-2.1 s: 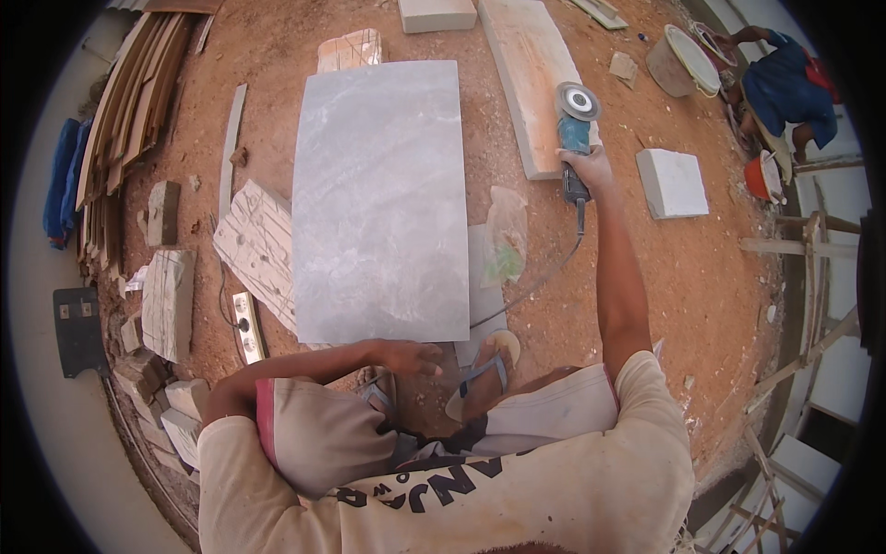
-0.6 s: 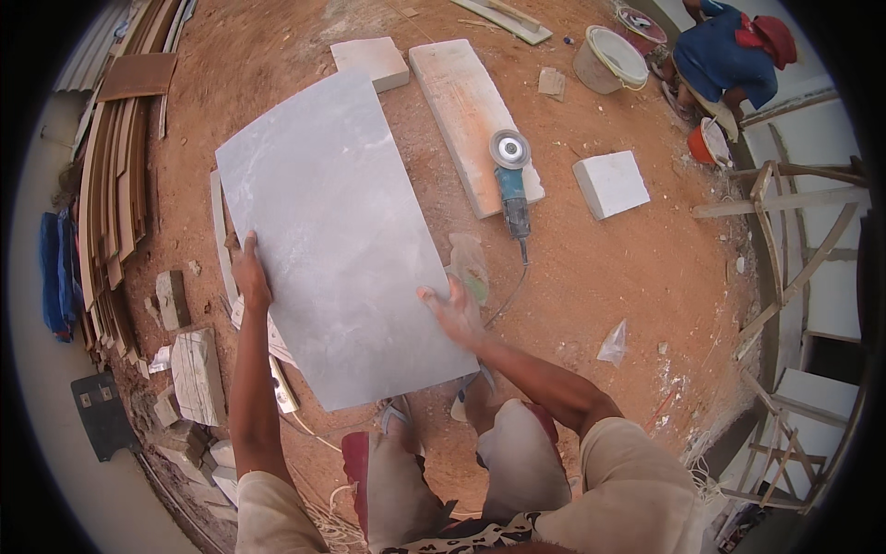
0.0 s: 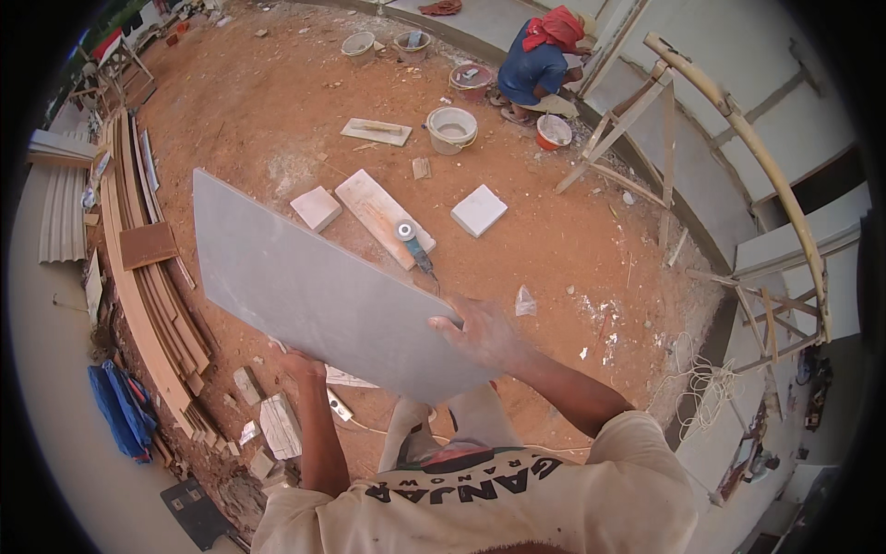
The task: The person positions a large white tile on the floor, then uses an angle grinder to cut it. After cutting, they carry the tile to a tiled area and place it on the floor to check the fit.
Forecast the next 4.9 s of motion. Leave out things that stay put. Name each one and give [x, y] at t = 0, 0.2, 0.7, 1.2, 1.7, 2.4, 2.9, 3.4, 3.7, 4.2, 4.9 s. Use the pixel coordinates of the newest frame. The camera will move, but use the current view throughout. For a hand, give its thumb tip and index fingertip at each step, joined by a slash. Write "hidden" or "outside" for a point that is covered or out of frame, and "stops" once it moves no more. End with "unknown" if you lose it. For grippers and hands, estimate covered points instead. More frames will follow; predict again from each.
large grey-white floor tile: [332, 298] [335, 327] [582, 411] [663, 378] [709, 368] [712, 406] [745, 418] [753, 434] [755, 446] [766, 443] [786, 446]
left hand: [272, 342]/[287, 317] [316, 321]/[343, 300] unknown
right hand: [435, 322]/[446, 301] [461, 385]/[471, 373] [564, 441]/[568, 431] [641, 414]/[644, 406] [684, 432]/[694, 420] [704, 452]/[704, 448] [732, 461]/[736, 459] [736, 476]/[738, 473] [739, 483]/[742, 480] [756, 474]/[756, 470] [777, 470]/[778, 467]

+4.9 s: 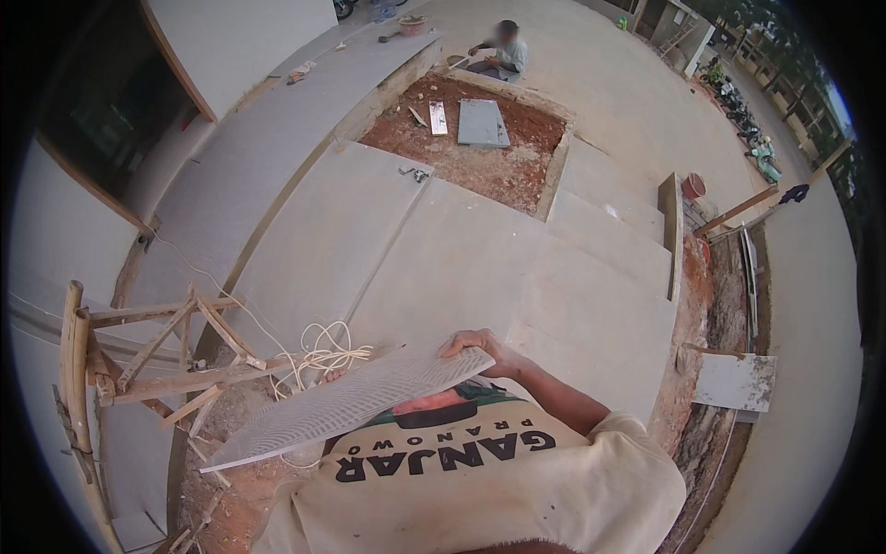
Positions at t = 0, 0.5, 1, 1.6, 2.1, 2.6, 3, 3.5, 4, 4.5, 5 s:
large grey-white floor tile: [353, 402] [378, 329] [335, 322] [279, 219] [248, 145] [230, 121] [209, 99] [209, 82] [215, 65] [222, 67] [239, 94]
right hand: [450, 374]/[442, 359] [452, 302]/[443, 290] [412, 265]/[410, 259] [330, 149]/[336, 144] [294, 95]/[304, 97] [265, 68]/[275, 70] [246, 55]/[253, 56] [247, 45]/[254, 45] [244, 33]/[247, 35] [245, 38]/[249, 40] [257, 69]/[262, 70]

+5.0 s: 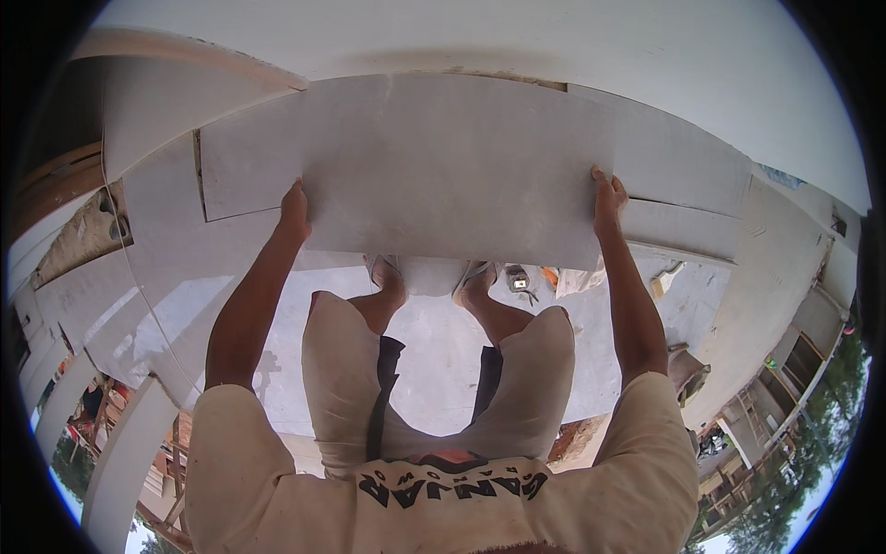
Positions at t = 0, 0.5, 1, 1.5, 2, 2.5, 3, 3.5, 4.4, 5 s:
large grey-white floor tile: [454, 166] [447, 131] [457, 126] [461, 126] [458, 131] stops
left hand: [300, 178]/[306, 185] [337, 145]/[337, 149] [354, 143]/[347, 148] [364, 146]/[356, 155] [358, 156]/[341, 166] [356, 158]/[339, 168] [359, 159]/[344, 169] [355, 158]/[339, 166] [358, 158]/[342, 167] [363, 156]/[347, 168]
right hand: [595, 168]/[596, 173] [554, 124]/[563, 128] [565, 119]/[577, 123] [567, 121]/[583, 126] [561, 123]/[572, 127] stops

